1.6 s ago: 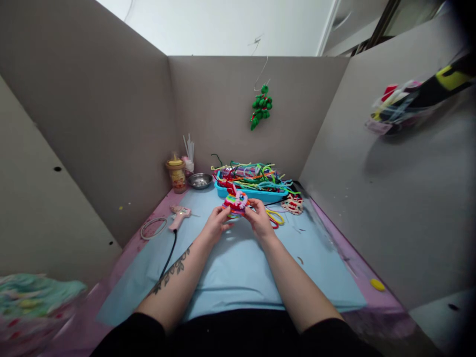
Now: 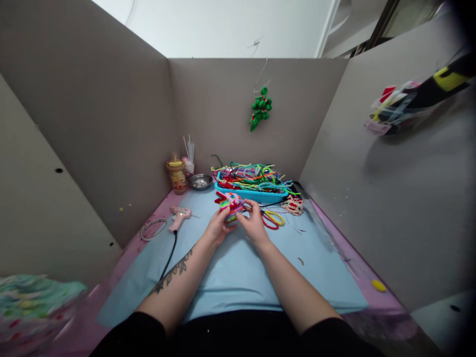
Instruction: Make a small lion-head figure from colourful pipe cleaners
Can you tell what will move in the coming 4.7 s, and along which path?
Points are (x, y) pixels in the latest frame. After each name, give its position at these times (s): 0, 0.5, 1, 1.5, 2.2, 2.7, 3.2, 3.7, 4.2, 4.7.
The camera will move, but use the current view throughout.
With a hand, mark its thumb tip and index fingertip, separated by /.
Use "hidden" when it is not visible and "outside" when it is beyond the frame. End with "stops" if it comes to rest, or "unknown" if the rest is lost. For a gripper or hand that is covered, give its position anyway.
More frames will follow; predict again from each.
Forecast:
left hand: (231, 207)/(232, 206) (228, 206)/(231, 205) (228, 206)/(232, 203) (230, 207)/(232, 204) (231, 208)/(231, 203) (233, 215)/(227, 199) (225, 205)/(224, 201) (227, 208)/(229, 205) (231, 210)/(228, 202) (228, 225)/(220, 199)

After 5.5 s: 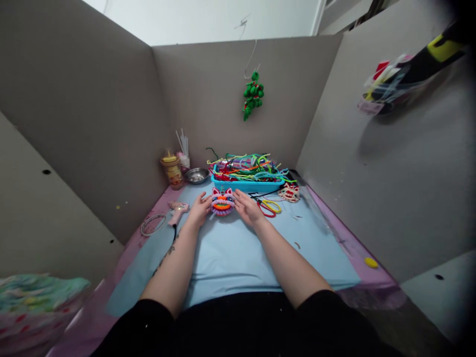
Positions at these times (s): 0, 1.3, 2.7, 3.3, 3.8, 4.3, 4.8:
colourful pipe-cleaner lion head: (222, 203) (230, 212) (225, 205) (225, 205) (228, 206) stops
left hand: (214, 196)/(208, 191) (225, 205)/(221, 194) (226, 215)/(219, 192) (225, 216)/(220, 195) (222, 217)/(217, 191) (222, 204)/(216, 192) (221, 201)/(220, 193)

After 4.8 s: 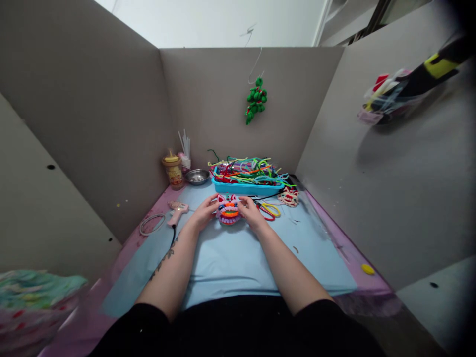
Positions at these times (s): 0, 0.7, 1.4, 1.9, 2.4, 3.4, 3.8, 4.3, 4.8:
colourful pipe-cleaner lion head: (228, 210) (231, 212) (233, 213) (232, 210) (231, 206) (239, 202) stops
left hand: (222, 203)/(221, 195) (222, 203)/(222, 198) (224, 204)/(223, 196) (225, 207)/(225, 200) (222, 203)/(223, 196) (228, 205)/(226, 204) (227, 205)/(224, 199) (226, 204)/(224, 203) (226, 208)/(231, 203)
right hand: (237, 203)/(239, 199) (243, 198)/(239, 201) (240, 199)/(236, 205) (233, 211)/(237, 195) (233, 211)/(237, 192) (248, 195)/(237, 196) (245, 197)/(239, 193) (249, 194)/(239, 194) (249, 194)/(239, 194)

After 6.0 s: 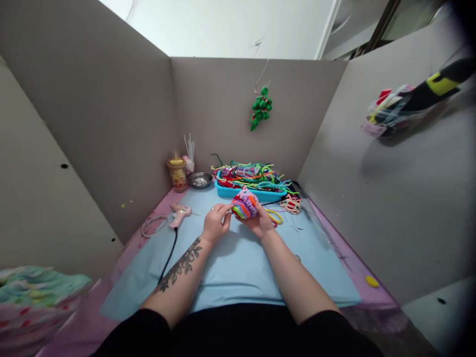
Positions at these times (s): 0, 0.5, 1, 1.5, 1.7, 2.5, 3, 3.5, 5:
colourful pipe-cleaner lion head: (245, 204) (240, 209) (240, 215) (226, 204) (223, 202) (228, 206) (229, 205) (229, 205) (234, 203)
left hand: (229, 213)/(235, 206) (224, 202)/(238, 208) (231, 210)/(239, 213) (215, 197)/(227, 201) (214, 197)/(223, 199) (226, 203)/(230, 202) (229, 204)/(231, 202) (230, 205)/(230, 202) (236, 216)/(232, 197)
right hand: (253, 201)/(245, 198) (250, 202)/(242, 200) (248, 204)/(244, 201) (248, 206)/(255, 201) (241, 209)/(242, 209) (233, 212)/(239, 205) (234, 212)/(240, 205) (235, 213)/(241, 204) (243, 203)/(235, 206)

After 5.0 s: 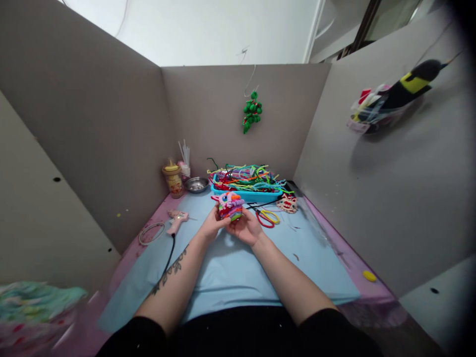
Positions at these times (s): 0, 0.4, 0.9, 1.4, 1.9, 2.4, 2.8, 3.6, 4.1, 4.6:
left hand: (232, 219)/(228, 200) (234, 220)/(229, 201) (230, 216)/(224, 201) (230, 218)/(224, 202) (229, 218)/(225, 202) (230, 217)/(225, 202) (230, 215)/(226, 201) (223, 209)/(224, 203) (220, 207)/(224, 205) (212, 204)/(222, 204)
right hand: (239, 205)/(231, 209) (239, 206)/(232, 209) (239, 207)/(234, 209) (239, 207)/(234, 210) (239, 207)/(235, 209) (240, 207)/(236, 207) (238, 210)/(237, 208) (232, 219)/(237, 204) (231, 223)/(232, 205) (236, 217)/(240, 206)

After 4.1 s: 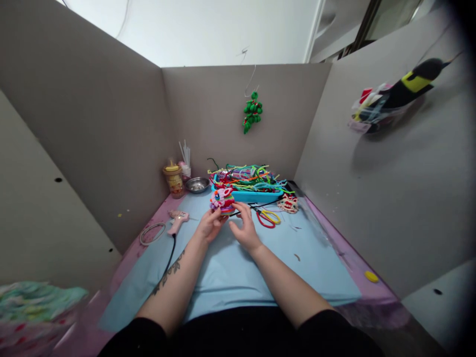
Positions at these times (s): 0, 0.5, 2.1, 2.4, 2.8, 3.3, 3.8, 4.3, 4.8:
colourful pipe-cleaner lion head: (222, 201) (223, 204) (231, 217) (227, 209) (226, 205) (227, 207) (236, 214) stops
left hand: (220, 207)/(225, 205) (213, 204)/(223, 204) (219, 214)/(231, 207) (218, 209)/(225, 202) (229, 217)/(217, 199) (230, 223)/(218, 201) (234, 230)/(230, 205) stops
right hand: (232, 223)/(232, 205) (236, 217)/(240, 206) (251, 207)/(246, 210) (253, 205)/(251, 199) (243, 205)/(244, 215) (252, 201)/(247, 204) (248, 208)/(245, 202) stops

